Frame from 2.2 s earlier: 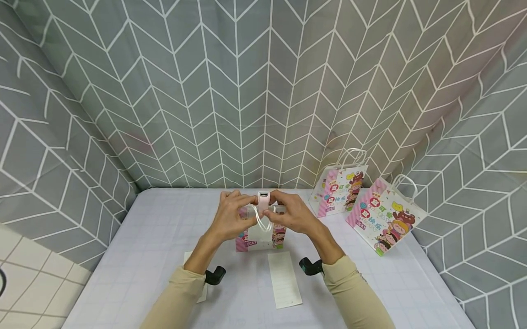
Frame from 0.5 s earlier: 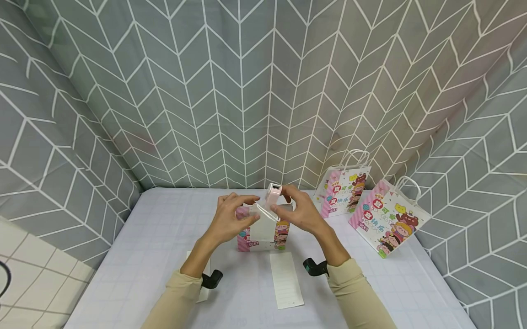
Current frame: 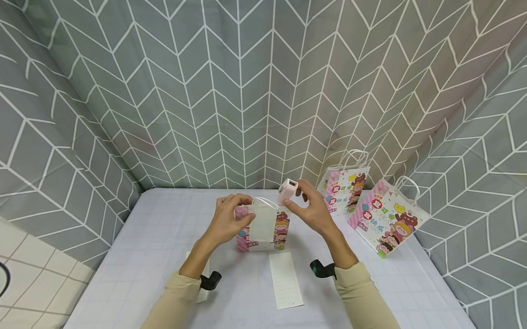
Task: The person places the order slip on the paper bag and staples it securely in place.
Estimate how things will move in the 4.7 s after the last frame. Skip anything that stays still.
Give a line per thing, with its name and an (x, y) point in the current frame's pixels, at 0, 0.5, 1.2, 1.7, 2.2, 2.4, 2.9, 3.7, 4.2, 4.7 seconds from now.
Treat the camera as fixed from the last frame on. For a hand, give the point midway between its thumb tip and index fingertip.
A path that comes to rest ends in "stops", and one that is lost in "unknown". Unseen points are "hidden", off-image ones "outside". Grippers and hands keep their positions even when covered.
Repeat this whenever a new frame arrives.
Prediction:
pink cartoon paper bag with stapled slip: (263, 228) (262, 228) (261, 227) (260, 227) (255, 224) (251, 222) (241, 216) (225, 207) (213, 202) (202, 199)
small pink stapler: (287, 191) (299, 193) (305, 210) (306, 229) (305, 243) (306, 245) (312, 247) (317, 247) stops
left hand: (251, 211) (246, 214) (241, 224) (238, 227) (231, 223) (228, 221) (218, 215) (201, 209) (190, 207) (178, 207)
right hand: (286, 199) (298, 195) (304, 210) (303, 230) (303, 243) (304, 246) (311, 246) (319, 247) stops

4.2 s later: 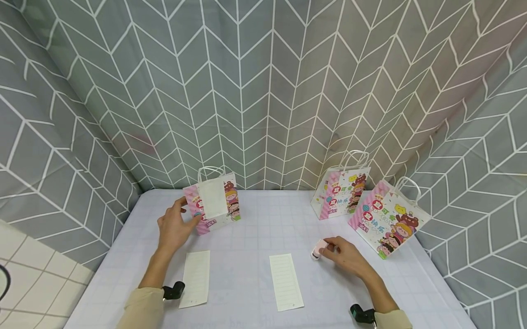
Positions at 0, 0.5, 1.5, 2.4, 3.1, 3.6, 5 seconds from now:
pink cartoon paper bag with stapled slip: (213, 203) (202, 200) (196, 198) stops
pink cartoon paper bag: (388, 218) (388, 218) (388, 218) (388, 218) (388, 218) (388, 219) (371, 225)
left hand: (190, 208) (178, 208) (170, 212) (189, 243) (186, 260) stops
right hand: (321, 248) (321, 248) (337, 237) (410, 241) (421, 232) (420, 235) (404, 231)

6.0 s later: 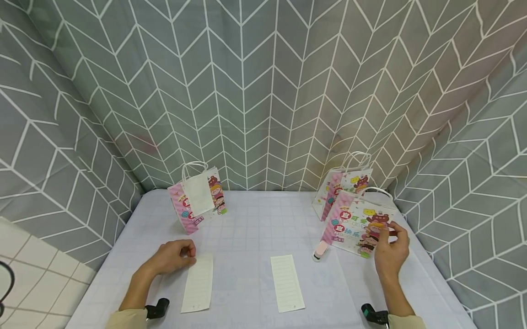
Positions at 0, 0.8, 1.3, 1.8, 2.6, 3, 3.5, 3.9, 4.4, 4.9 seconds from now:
pink cartoon paper bag: (358, 224) (344, 222) (334, 220) (325, 217) (303, 217) (296, 217) (289, 217) (285, 218) (277, 222) (273, 226)
white order slip: (198, 282) (199, 280) (201, 279) (208, 273) (220, 266) (227, 262) (239, 255) (252, 242) (263, 234) (267, 228)
left hand: (190, 263) (194, 259) (197, 256) (204, 249) (216, 245) (223, 243) (237, 238) (247, 234) (256, 226) (259, 218)
right hand: (390, 228) (373, 222) (364, 220) (353, 217) (327, 214) (319, 214) (311, 214) (306, 213) (299, 216) (295, 218)

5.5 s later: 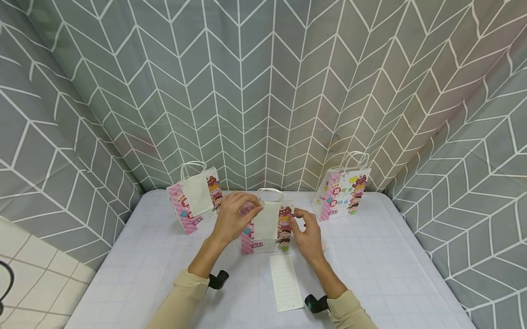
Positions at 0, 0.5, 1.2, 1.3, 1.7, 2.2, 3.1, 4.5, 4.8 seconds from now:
right hand: (290, 219) (289, 220) (288, 210) (286, 207) (277, 208) (278, 208) (288, 208) (321, 249) (319, 249)

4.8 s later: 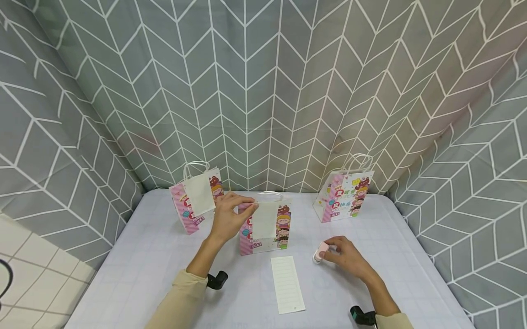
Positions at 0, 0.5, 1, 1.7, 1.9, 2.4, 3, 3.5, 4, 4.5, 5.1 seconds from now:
small pink stapler: (320, 252) (319, 252) (319, 252) (309, 236) (309, 225) (309, 206) (304, 188) (286, 184) (269, 191) (265, 196) (265, 197)
right hand: (321, 251) (318, 251) (318, 251) (306, 235) (306, 224) (308, 204) (304, 188) (286, 183) (268, 191) (264, 197) (263, 198)

